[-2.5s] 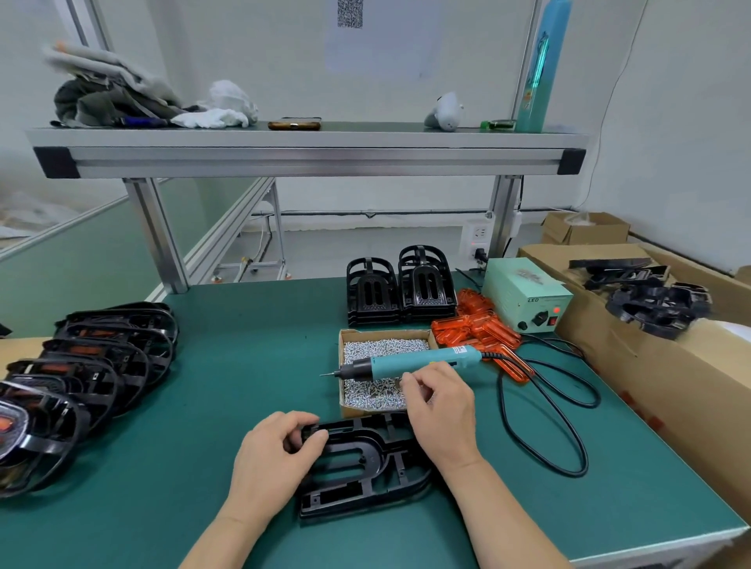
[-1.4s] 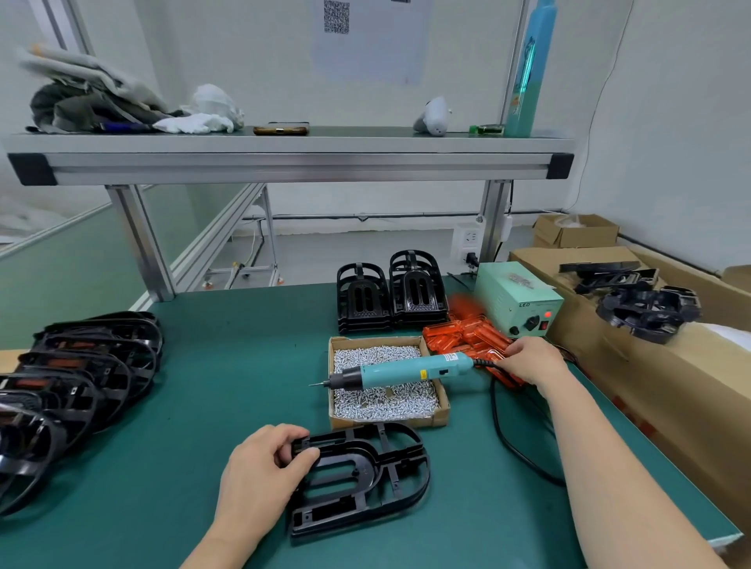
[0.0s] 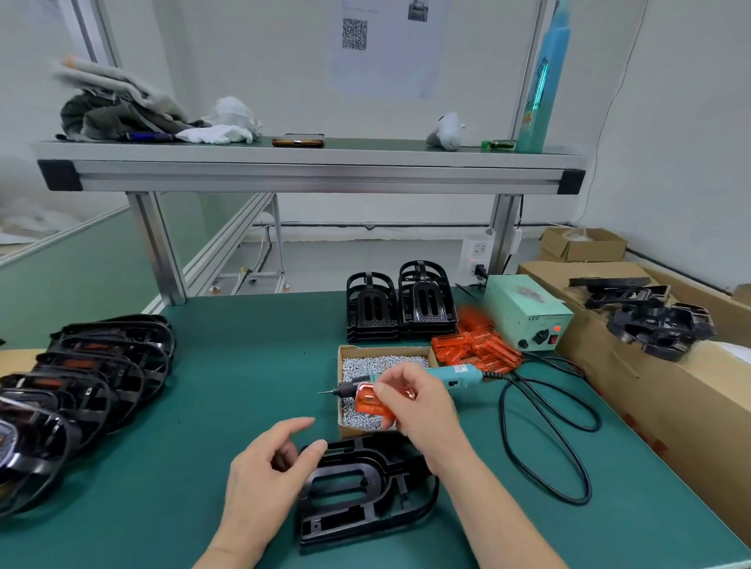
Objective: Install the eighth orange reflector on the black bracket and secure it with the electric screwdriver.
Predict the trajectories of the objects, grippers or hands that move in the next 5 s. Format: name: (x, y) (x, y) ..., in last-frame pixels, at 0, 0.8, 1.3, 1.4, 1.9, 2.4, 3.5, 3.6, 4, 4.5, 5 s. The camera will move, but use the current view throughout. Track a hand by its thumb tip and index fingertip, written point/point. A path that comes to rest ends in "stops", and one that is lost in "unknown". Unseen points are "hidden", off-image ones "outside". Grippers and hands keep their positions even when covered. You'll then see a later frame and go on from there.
orange reflector: (378, 401) (351, 426) (348, 425) (347, 425) (345, 428) (347, 432) (349, 436) (349, 435) (340, 469) (339, 487) (340, 488)
left hand: (322, 449)/(320, 430) (332, 454)/(327, 415) (328, 453)/(323, 418) (328, 453)/(323, 419) (329, 452)/(323, 416) (331, 455)/(326, 417) (331, 455)/(329, 418) (331, 455)/(330, 419) (281, 431)/(297, 436) (324, 471)/(322, 476) (327, 463)/(317, 475)
right hand: (376, 387)/(378, 389) (348, 418)/(341, 406) (381, 409)/(366, 399) (384, 417)/(369, 403) (372, 424)/(370, 417) (376, 429)/(372, 422) (376, 436)/(371, 422) (374, 433)/(371, 425) (363, 456)/(361, 455) (355, 468)/(355, 471) (395, 401)/(398, 402)

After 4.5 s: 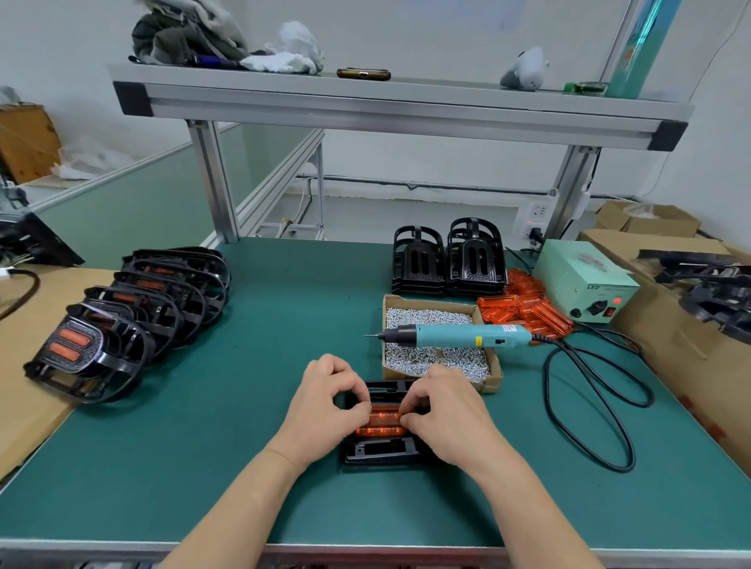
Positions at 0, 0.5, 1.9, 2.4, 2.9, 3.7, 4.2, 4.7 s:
teal electric screwdriver: (455, 336) (455, 336) (485, 315) (490, 324) (491, 331) (494, 341) stops
left hand: (367, 406)/(366, 409) (370, 399)/(362, 408) (418, 351)/(420, 354) (414, 355)/(416, 357) (417, 355)/(419, 357) (391, 393)/(401, 383) (390, 400)/(395, 392) (393, 404)/(395, 393)
right hand: (396, 407)/(396, 409) (441, 350)/(444, 352) (493, 286)/(484, 297) (494, 284)/(483, 296) (496, 289)/(481, 300) (489, 299)/(494, 312) stops

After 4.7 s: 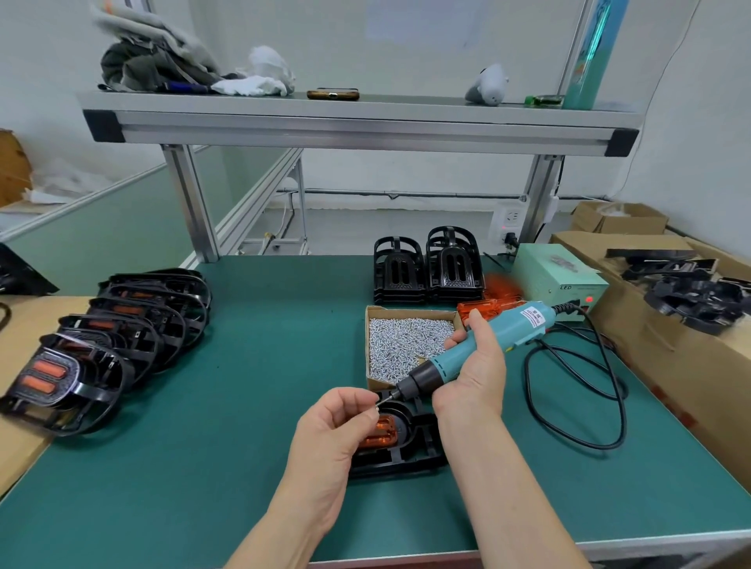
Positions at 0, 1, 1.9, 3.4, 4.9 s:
teal electric screwdriver: (473, 348) (472, 358) (490, 338) (444, 316) (472, 341)
small silver screw: (379, 404) (376, 413) (390, 417) hidden hidden
left hand: (377, 414)/(378, 403) (373, 420)/(384, 403) (370, 426)/(371, 401) (384, 445)/(380, 432) (391, 443)/(391, 409)
right hand: (466, 308)/(471, 315) (457, 320)/(467, 324) (469, 307)/(481, 320) (407, 305)/(418, 308) (482, 317)/(467, 318)

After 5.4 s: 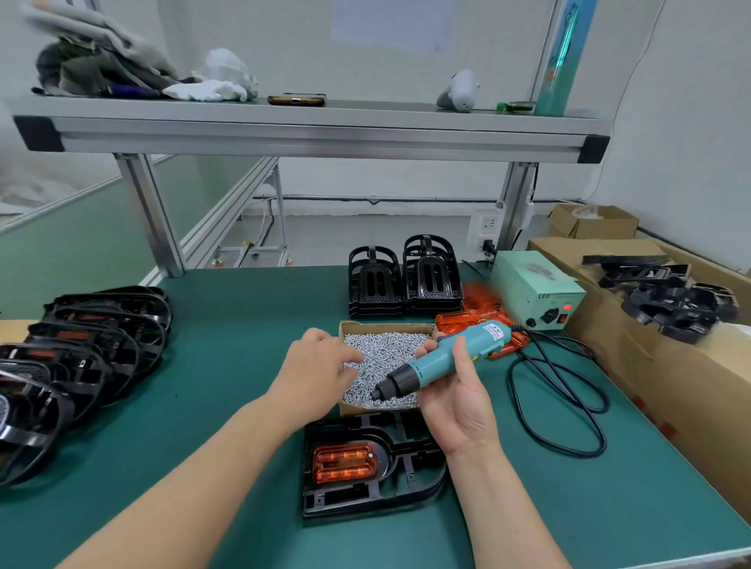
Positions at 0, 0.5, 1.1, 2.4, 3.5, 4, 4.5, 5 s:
teal electric screwdriver: (442, 360) (438, 358) (436, 360) (430, 358) (418, 371) (419, 370) (415, 361) (410, 353)
small silver screw: hidden hidden hidden (335, 416) (324, 429) (324, 434) (315, 443) (312, 437)
left hand: (356, 361)/(365, 349) (364, 373)/(370, 376) (369, 367)/(378, 367) (332, 425)/(330, 419) (317, 443)/(331, 420) (316, 451)/(327, 420) (331, 453)/(331, 413) (347, 504)/(313, 395)
right hand: (453, 336)/(437, 334) (446, 334)/(432, 333) (444, 334)/(431, 332) (420, 322)/(426, 324) (408, 337)/(413, 342) (405, 337)/(411, 344) (396, 334)/(403, 342) (394, 324)/(400, 333)

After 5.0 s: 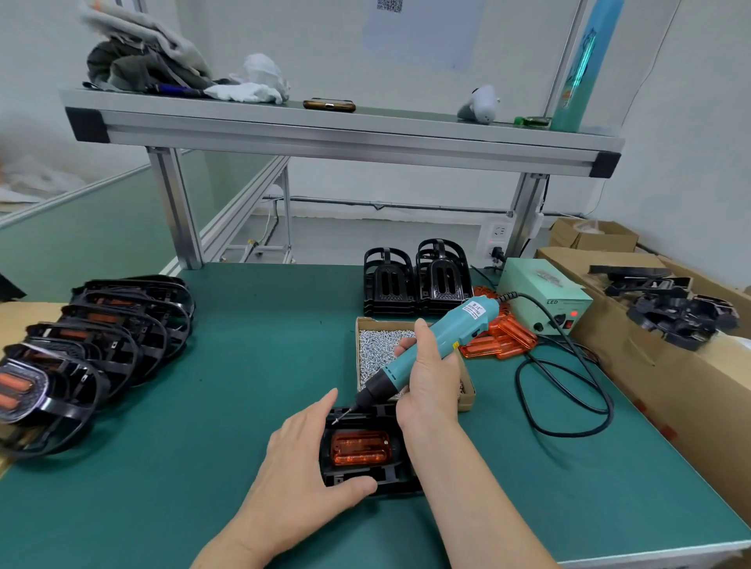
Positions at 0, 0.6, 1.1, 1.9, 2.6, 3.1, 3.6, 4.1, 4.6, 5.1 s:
teal electric screwdriver: (428, 347) (418, 333) (403, 318) (387, 326) (379, 328) (371, 329) (370, 332) (385, 332) (409, 319) (428, 350)
left hand: (370, 484)/(337, 382) (377, 496)/(325, 377) (381, 498)/(312, 371) (381, 495)/(313, 371) (381, 496)/(313, 371) (381, 498)/(315, 372) stops
right hand: (415, 320)/(419, 328) (398, 308)/(407, 317) (378, 298)/(390, 305) (358, 311)/(368, 319) (349, 318)/(359, 322) (336, 326)/(347, 328) (335, 332)/(349, 344) (347, 327)/(356, 333) (380, 298)/(383, 310) (429, 331)/(423, 338)

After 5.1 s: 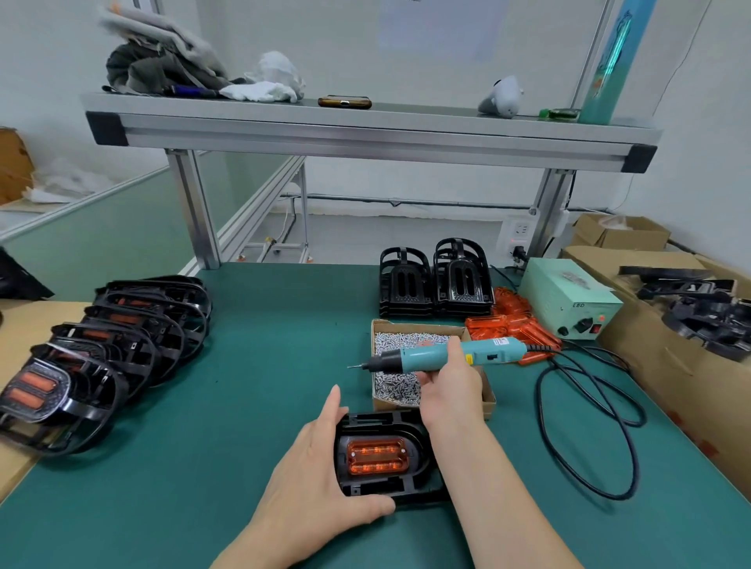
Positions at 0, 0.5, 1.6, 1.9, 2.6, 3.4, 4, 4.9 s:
black plastic bracket: (401, 459) (402, 458) (384, 442) (374, 424) (358, 412) (345, 394) (259, 386) (162, 369)
orange reflector: (378, 458) (378, 458) (357, 442) (346, 429) (334, 414) (322, 403) (229, 388) (129, 370)
left hand: (394, 508)/(334, 378) (395, 507)/(335, 378) (368, 476)/(323, 383) (346, 454)/(319, 387) (320, 428)/(307, 383) (313, 424)/(327, 445) (254, 411)/(268, 432) (150, 407)/(173, 430)
right hand: (447, 335)/(441, 342) (437, 350)/(442, 349) (447, 374)/(440, 361) (449, 378)/(430, 376) (405, 409)/(409, 370) (394, 408)/(387, 396) (328, 444)/(319, 434) (336, 442)/(322, 433)

